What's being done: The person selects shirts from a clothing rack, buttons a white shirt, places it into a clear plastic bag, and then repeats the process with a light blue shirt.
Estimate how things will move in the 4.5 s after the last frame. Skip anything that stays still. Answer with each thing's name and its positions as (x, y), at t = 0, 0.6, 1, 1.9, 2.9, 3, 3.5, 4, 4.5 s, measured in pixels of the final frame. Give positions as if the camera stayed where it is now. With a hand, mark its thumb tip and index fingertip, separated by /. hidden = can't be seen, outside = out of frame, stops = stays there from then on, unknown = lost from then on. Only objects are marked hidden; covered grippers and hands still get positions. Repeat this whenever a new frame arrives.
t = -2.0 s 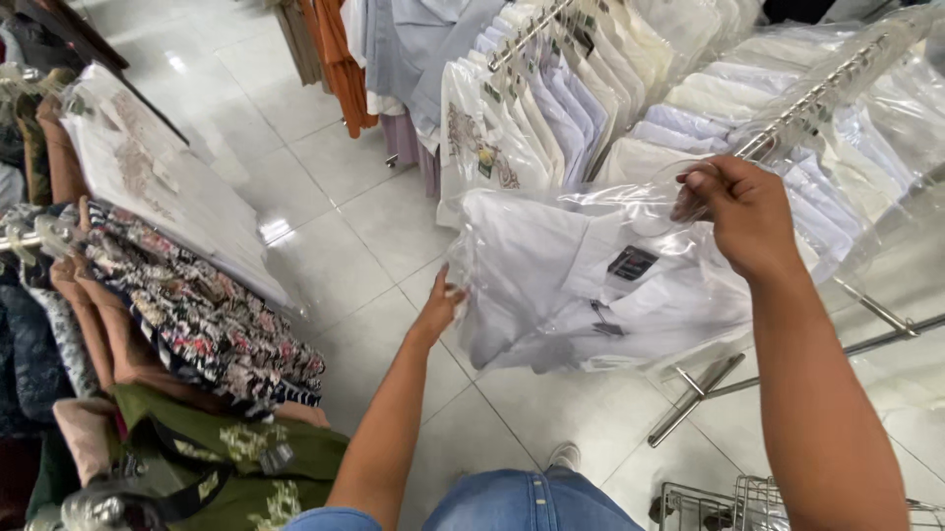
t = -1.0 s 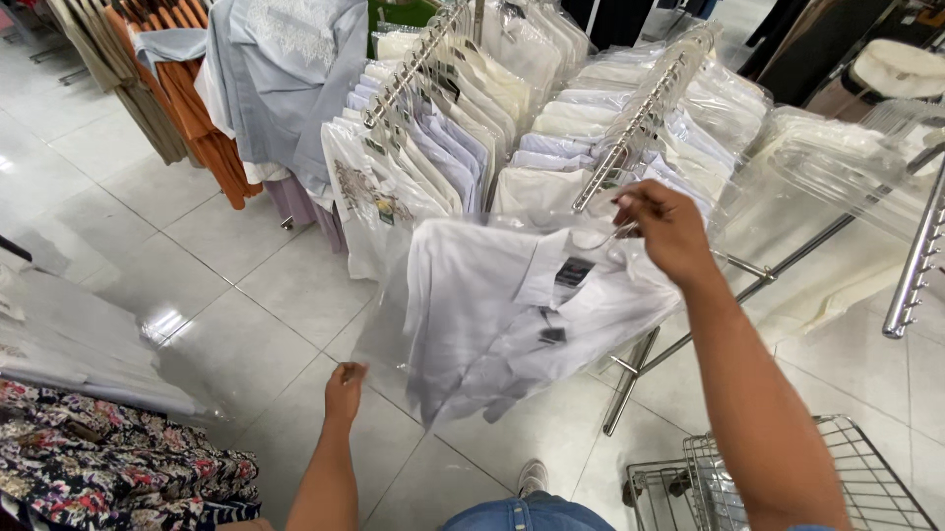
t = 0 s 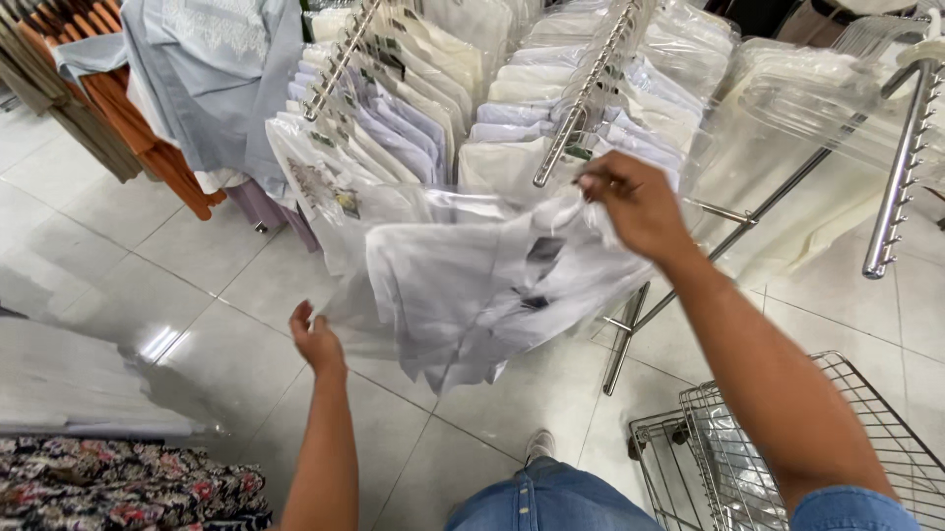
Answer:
white collared shirt on hanger in clear plastic cover: (487, 292) (558, 284) (522, 242) (524, 254) (537, 266) (537, 258) (529, 267) (539, 265) (532, 270)
left hand: (325, 318)/(305, 304) (428, 259)/(433, 249) (433, 210)/(429, 207) (414, 208)/(413, 201) (449, 219)/(447, 212) (446, 225)/(448, 213) (445, 247)/(448, 239) (455, 266)/(446, 270) (454, 295)/(450, 286)
right hand: (581, 181)/(577, 176) (583, 196)/(579, 198) (550, 161)/(549, 154) (667, 276)/(663, 280) (655, 267)/(653, 262) (649, 272)/(649, 264) (632, 292)/(635, 285) (622, 305)/(623, 304) (598, 336)/(605, 330)

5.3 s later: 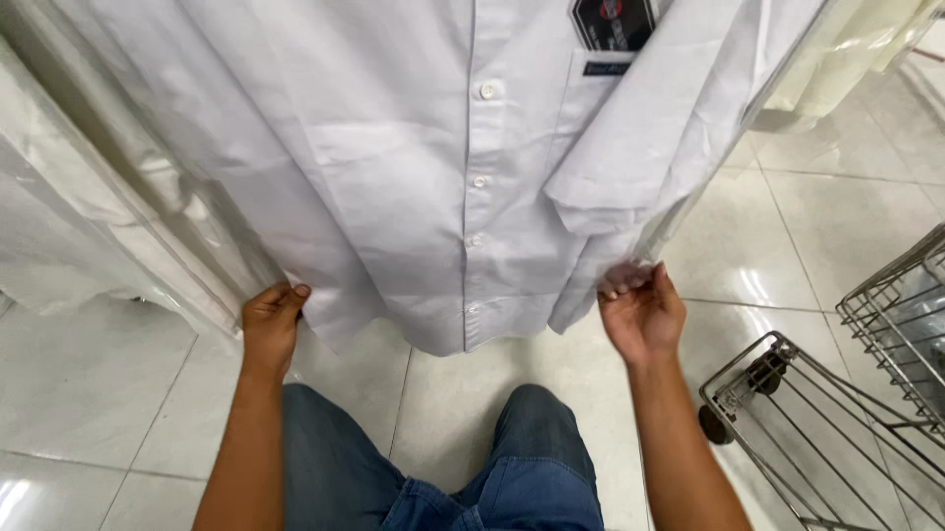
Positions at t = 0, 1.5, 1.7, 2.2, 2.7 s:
left hand: (304, 286)/(305, 291) (306, 263)/(303, 280) (297, 263)/(298, 271) (300, 316)/(292, 285) (305, 306)/(295, 291)
right hand: (665, 268)/(645, 267) (648, 319)/(648, 317) (640, 308)/(640, 315) (636, 309)/(661, 293) (662, 281)/(712, 271)

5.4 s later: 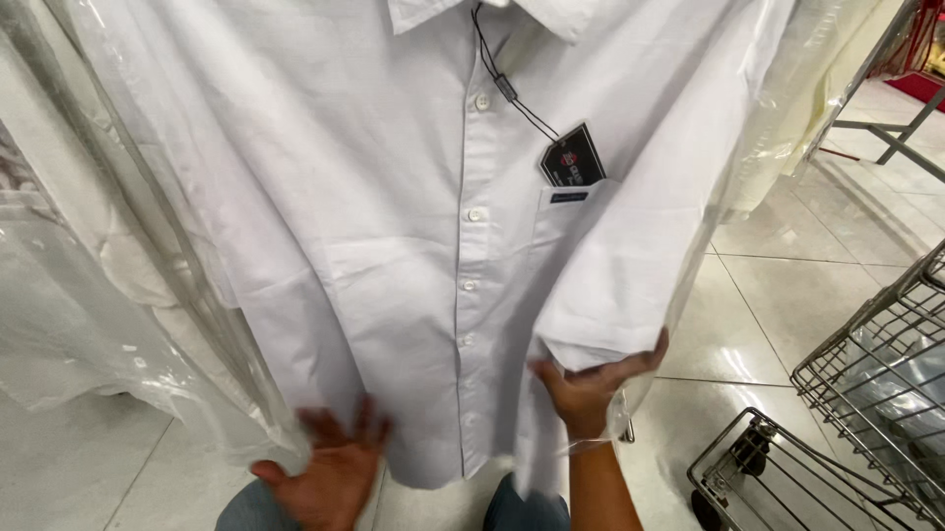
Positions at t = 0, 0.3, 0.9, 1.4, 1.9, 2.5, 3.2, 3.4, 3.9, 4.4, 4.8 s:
white collared shirt on hanger in clear plastic cover: (472, 229) (477, 226) (532, 204) (488, 173) (495, 175) (452, 178) (459, 181) (462, 198) (371, 221) (426, 213) (459, 201)
left hand: (267, 465)/(302, 411) (443, 426)/(459, 402) (675, 292)/(690, 253) (652, 252)/(654, 204) (650, 198)/(646, 204) (631, 236)/(636, 213) (516, 374)/(519, 362) (373, 441)/(323, 411) (213, 494)/(118, 480) (255, 340)/(132, 346) (367, 368)/(330, 360)
right hand: (551, 339)/(652, 332) (616, 341)/(613, 318) (653, 352)/(738, 347) (741, 328)/(711, 358) (689, 315)/(711, 265) (614, 322)/(593, 271) (581, 333)/(617, 284) (467, 379)/(469, 373) (132, 419)/(189, 336) (297, 360)/(290, 320) (343, 342)/(366, 268)

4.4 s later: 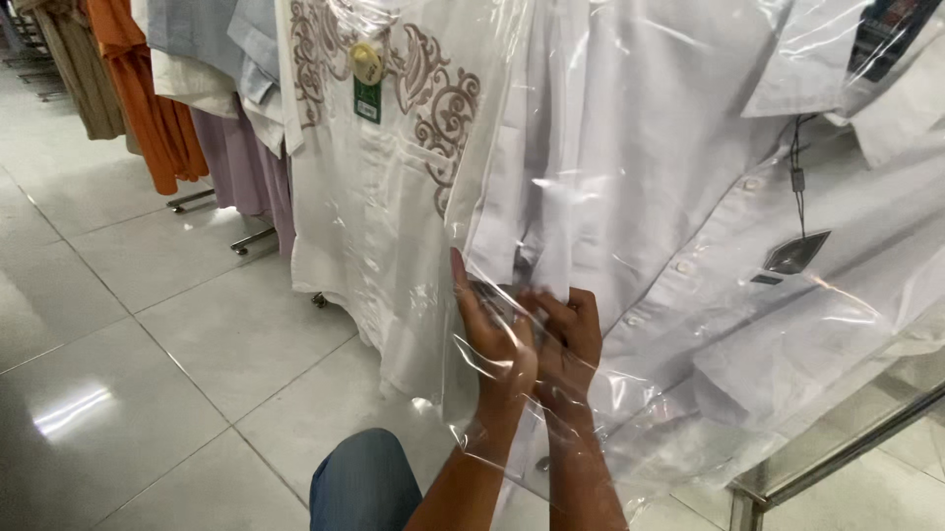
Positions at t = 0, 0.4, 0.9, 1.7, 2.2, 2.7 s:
white collared shirt on hanger in clear plastic cover: (687, 258) (713, 265) (722, 266) (712, 255) (708, 263) (727, 261)
left hand: (521, 292)/(455, 260) (597, 345)/(571, 328) (551, 348)/(505, 338) (512, 325)/(485, 311) (511, 307)/(493, 300) (467, 316)/(464, 304)
right hand: (528, 323)/(536, 293) (535, 337)/(579, 290) (601, 342)/(597, 284) (641, 269)/(680, 249) (552, 276)/(518, 278) (642, 271)/(687, 269)

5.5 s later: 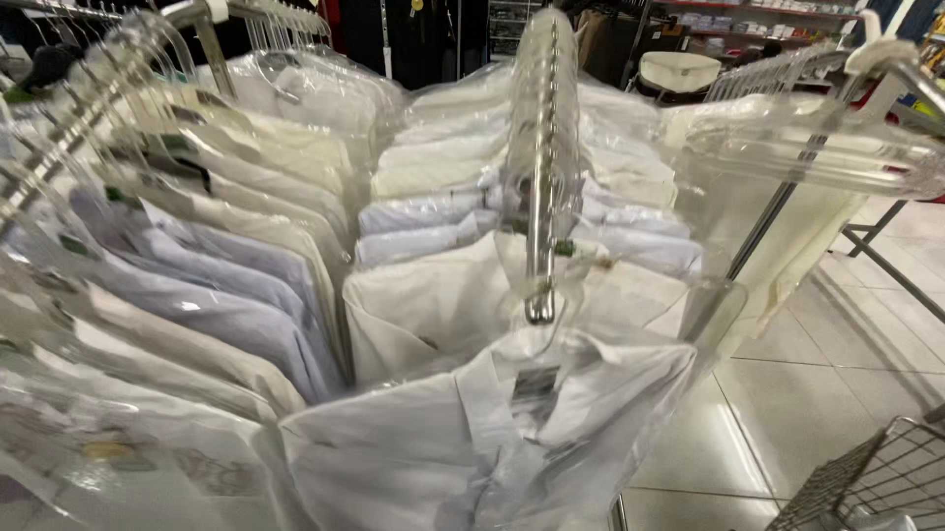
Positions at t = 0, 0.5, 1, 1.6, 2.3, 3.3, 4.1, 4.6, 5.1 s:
white collared shirt on hanger in clear plastic cover: (495, 442) (495, 442) (500, 444) (536, 375) (530, 355) (513, 378) stops

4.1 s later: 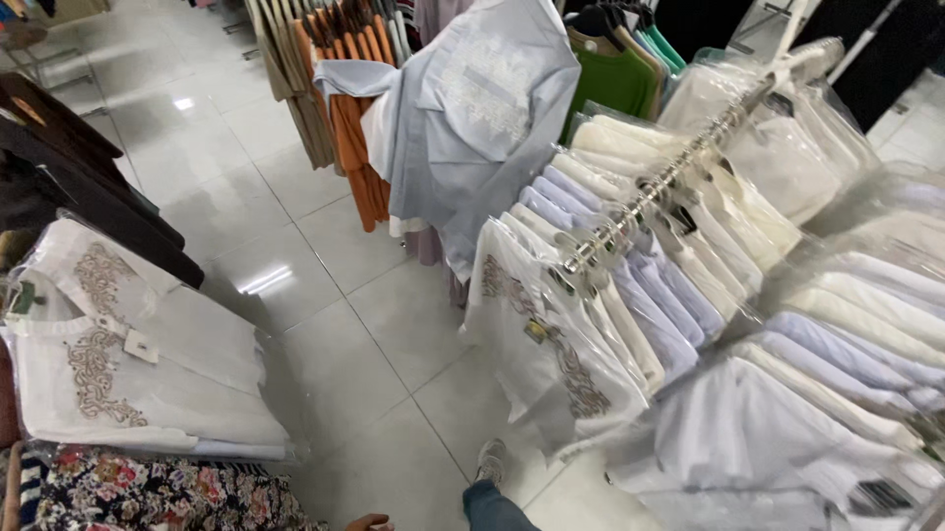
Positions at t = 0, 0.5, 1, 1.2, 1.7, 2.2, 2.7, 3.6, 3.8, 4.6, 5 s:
light blue embroidered shirt: (472, 125) (472, 125) (472, 125) (493, 127) (488, 127) (456, 118) (468, 239) (518, 522) (570, 490) (706, 434) (780, 430)
left hand: (402, 509)/(400, 505) (393, 308)/(391, 300) (433, 46)/(434, 21) (457, 75)/(465, 61) outside outside (401, 103)/(417, 95) (468, 383)/(471, 379) (556, 355)/(538, 351) (877, 366)/(876, 390) outside

